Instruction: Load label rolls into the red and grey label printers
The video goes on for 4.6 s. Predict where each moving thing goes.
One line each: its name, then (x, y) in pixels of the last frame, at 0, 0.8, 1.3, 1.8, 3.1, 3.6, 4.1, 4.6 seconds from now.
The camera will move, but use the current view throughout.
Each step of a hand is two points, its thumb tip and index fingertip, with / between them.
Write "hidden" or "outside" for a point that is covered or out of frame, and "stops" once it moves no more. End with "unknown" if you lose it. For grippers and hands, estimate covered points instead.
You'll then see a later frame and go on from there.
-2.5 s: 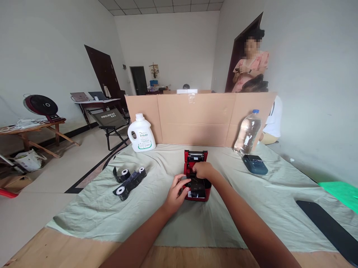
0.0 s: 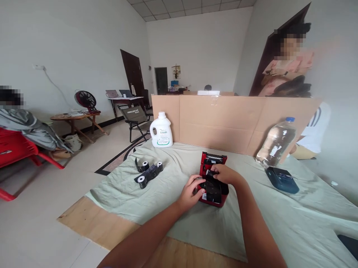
black label roll with long tail: (212, 177) (191, 175) (189, 174) (167, 163) (167, 166) (169, 168) (166, 167) (164, 167)
right hand: (216, 176)/(211, 173) (196, 171)/(193, 168) (193, 171)/(189, 169) (197, 166)/(195, 162) (202, 168)/(201, 171) (214, 165)/(213, 167) (219, 163)/(218, 165) (220, 163)/(219, 164)

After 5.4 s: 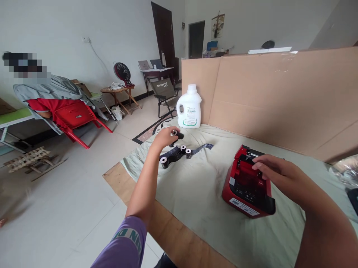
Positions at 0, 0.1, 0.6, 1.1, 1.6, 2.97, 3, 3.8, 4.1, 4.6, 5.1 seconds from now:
black label roll with white core: (177, 135) (191, 136) (233, 155) (239, 157) (233, 160) (225, 153) (224, 153) (198, 138) (164, 132) (162, 146) (174, 135)
left hand: (177, 137)/(179, 132) (188, 139)/(193, 133) (228, 158)/(234, 149) (235, 159)/(234, 152) (233, 167)/(230, 160) (226, 159)/(222, 154) (226, 159)/(222, 154) (203, 144)/(197, 140) (168, 133)/(162, 134) (167, 144)/(163, 142) (178, 133)/(174, 129)
right hand: (254, 164)/(252, 166) (247, 161)/(243, 162) (240, 157)/(234, 153) (237, 159)/(231, 154) (234, 155)/(234, 167) (225, 159)/(222, 157) (226, 158)/(222, 157) (206, 165)/(209, 154) (169, 200)/(164, 190) (173, 195)/(168, 187) (175, 192)/(171, 185)

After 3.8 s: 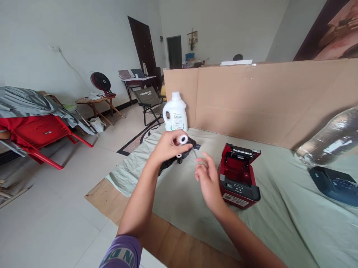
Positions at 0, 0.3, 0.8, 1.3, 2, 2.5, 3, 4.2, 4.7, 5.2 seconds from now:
red label printer: (238, 179) (238, 179) (238, 179) (238, 179) (238, 179) (238, 179) (238, 179) (237, 182) (237, 182) (204, 135)
black label roll with white core: (187, 141) (153, 139) (152, 154) (163, 141) (242, 165) (238, 174) (240, 175) hidden hidden hidden
left hand: (192, 146)/(186, 143) (157, 139)/(151, 141) (157, 151)/(153, 149) (167, 139)/(163, 135) (247, 171)/(235, 155) (247, 191)/(238, 177) (246, 188)/(239, 179) (230, 175)/(219, 174) (228, 173)/(227, 168) (195, 129)/(197, 128)
right hand: (197, 166)/(199, 155) (165, 208)/(158, 199) (169, 203)/(163, 195) (171, 198)/(166, 192) (251, 168)/(242, 160) (245, 172)/(240, 165) (249, 170)/(247, 172) (255, 179)/(254, 164) (256, 194)/(253, 177) (206, 149)/(215, 130)

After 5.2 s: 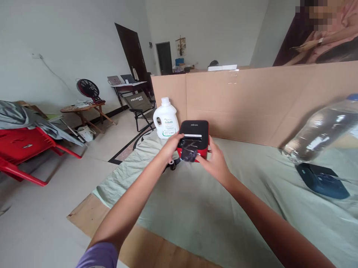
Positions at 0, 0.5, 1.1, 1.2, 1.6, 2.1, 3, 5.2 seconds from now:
red label printer: (194, 140) (169, 140) stops
dark grey label printer: (322, 180) (322, 180) (322, 180) (322, 180) (322, 180) (317, 176) (235, 184) (235, 196)
left hand: (185, 135)/(187, 133) (163, 134)/(163, 136) (164, 135)/(163, 132) (171, 145)/(169, 141) (175, 165)/(175, 160) (172, 168)/(172, 165) (224, 178)/(223, 170) (229, 188)/(228, 181)
right hand: (196, 155)/(204, 135) (169, 146)/(173, 139) (199, 153)/(202, 145) (225, 163)/(227, 156) (325, 189)/(354, 189) (308, 180)/(337, 182) (229, 193)/(247, 182) (225, 203)/(244, 185)

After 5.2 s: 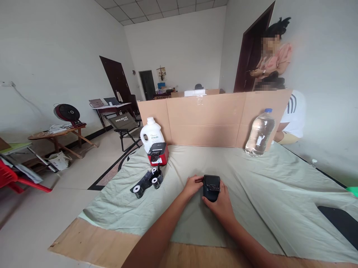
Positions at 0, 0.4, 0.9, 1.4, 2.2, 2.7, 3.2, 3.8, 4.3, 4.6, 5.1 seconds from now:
thin black label roll: hidden hidden hidden (211, 182) (211, 178) (193, 159) (170, 167) stops
thick black label roll with white core: (138, 191) (138, 191) (138, 191) (138, 191) (138, 191) (138, 191) (138, 191) (138, 191) (138, 191) (137, 189) (161, 173)
left hand: (208, 184)/(207, 178) (203, 184)/(205, 178) (204, 181)/(205, 175) (206, 180)/(205, 171) (205, 182)/(204, 175) (193, 174)/(200, 175) unknown
right hand: (205, 196)/(217, 178) (205, 198)/(221, 178) (205, 198)/(223, 178) (206, 199)/(216, 180) (212, 184)/(212, 182) (190, 161)/(192, 156) (168, 168)/(169, 165) (163, 163)/(166, 158) (144, 182)/(139, 181) (138, 190)/(133, 191) (164, 170)/(167, 171)

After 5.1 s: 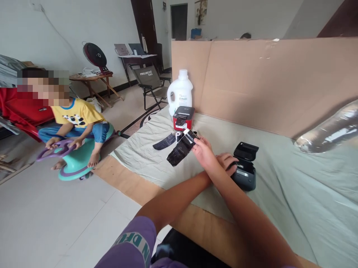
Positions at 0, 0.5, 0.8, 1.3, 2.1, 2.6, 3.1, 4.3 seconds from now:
thick black label roll with white core: (189, 139) (233, 150) (245, 154) (243, 161) (242, 160) (243, 160) (230, 150) (211, 158)
left hand: (236, 166)/(240, 163) (230, 156)/(226, 148) (230, 156)/(229, 151) (239, 165)/(245, 160) (240, 166)/(243, 157) (241, 167)/(247, 160) (231, 148)/(233, 142) (215, 162)/(216, 158)
right hand: (195, 138)/(197, 139) (243, 151)/(247, 149) (253, 159)/(247, 152) (250, 166)/(241, 161) (251, 166)/(240, 160) (246, 163)/(240, 161) (233, 155)/(232, 151) (229, 156)/(226, 144)

